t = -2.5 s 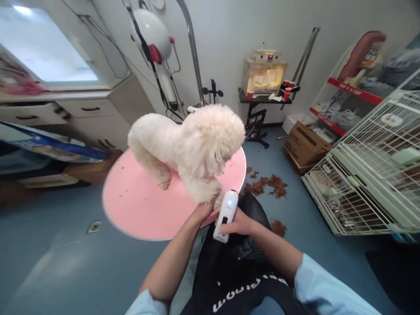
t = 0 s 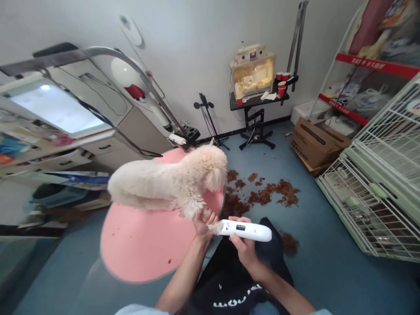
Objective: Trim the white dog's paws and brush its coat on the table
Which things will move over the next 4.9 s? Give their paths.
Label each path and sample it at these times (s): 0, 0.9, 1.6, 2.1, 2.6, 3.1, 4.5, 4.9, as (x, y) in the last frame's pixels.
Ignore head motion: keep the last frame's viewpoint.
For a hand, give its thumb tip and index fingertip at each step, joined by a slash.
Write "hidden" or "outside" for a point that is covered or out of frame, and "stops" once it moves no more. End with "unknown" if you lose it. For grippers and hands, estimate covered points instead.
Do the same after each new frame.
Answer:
white electric pet clipper: (245, 230) (241, 256) (223, 262) (223, 270) (221, 271) (220, 283) (211, 249) (246, 227)
fluffy white dog: (174, 182) (180, 172) (180, 167) (180, 167) (178, 165) (177, 166) (180, 169) (178, 167)
left hand: (204, 207)/(205, 212) (193, 198)/(199, 211) (204, 188)/(205, 205) (207, 187)/(207, 205) (207, 188)/(205, 210) (207, 188)/(205, 207) (213, 222)/(213, 221) (209, 207)/(207, 201)
right hand: (230, 233)/(236, 223) (224, 254)/(234, 238) (210, 260)/(218, 246) (211, 255)/(218, 251) (208, 258)/(218, 256) (210, 261)/(216, 260) (204, 252)/(206, 245) (246, 229)/(240, 221)

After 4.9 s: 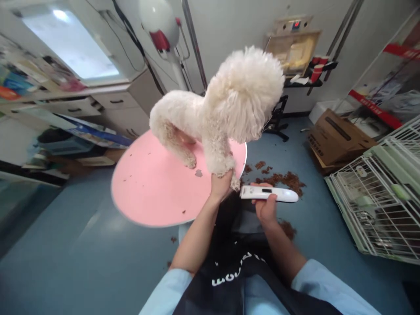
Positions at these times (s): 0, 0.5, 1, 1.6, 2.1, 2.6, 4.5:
white electric pet clipper: (269, 193) (260, 197) (258, 192) (258, 191) (258, 195) (257, 193) (247, 221)
fluffy white dog: (209, 118) (210, 130) (211, 132) (212, 132) (216, 132) (216, 134) hidden
left hand: (233, 168)/(230, 163) (229, 171)/(227, 168) (231, 173)/(228, 168) (229, 174)/(226, 170) (230, 174)/(229, 169) (231, 175)/(232, 171) unknown
right hand: (270, 194)/(260, 189) (250, 193)/(254, 188) (248, 190)/(253, 184) (254, 189)/(251, 184) (257, 189)/(252, 188) (256, 189)/(252, 186) (233, 208)/(245, 201)

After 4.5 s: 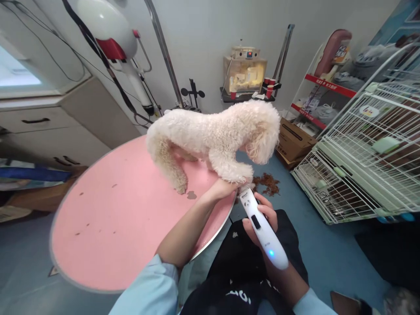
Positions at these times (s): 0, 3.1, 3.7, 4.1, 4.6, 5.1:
white electric pet clipper: (262, 227) (243, 217) (258, 225) (260, 225) (256, 220) (255, 217)
right hand: (244, 219)/(255, 208) (233, 207)/(247, 201) (244, 220)/(257, 211) (244, 217)/(258, 210) (241, 215)/(254, 206) (240, 207)/(246, 197)

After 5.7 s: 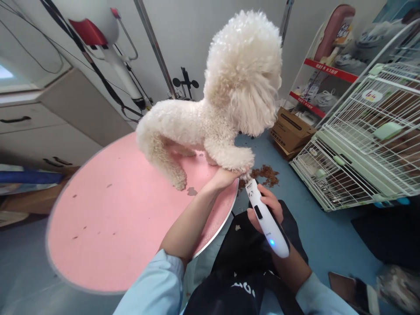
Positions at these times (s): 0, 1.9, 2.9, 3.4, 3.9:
white electric pet clipper: (267, 218) (269, 209) (282, 197) (281, 199) (278, 198)
right hand: (249, 208)/(261, 199) (258, 207)/(263, 192) (282, 197)/(274, 184) (284, 196)/(271, 187) (276, 194)/(269, 182)

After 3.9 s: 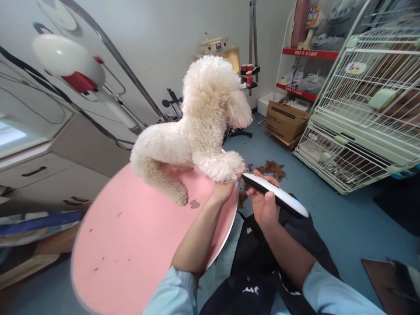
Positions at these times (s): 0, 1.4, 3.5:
white electric pet clipper: (275, 194) (269, 171) (275, 180)
fluffy white dog: (192, 138) (192, 140) (192, 148)
left hand: (240, 172)/(237, 164) (237, 173)/(237, 164) (240, 177)/(240, 172)
right hand: (271, 191)/(264, 180) (265, 188)/(256, 170) (265, 176)/(264, 173)

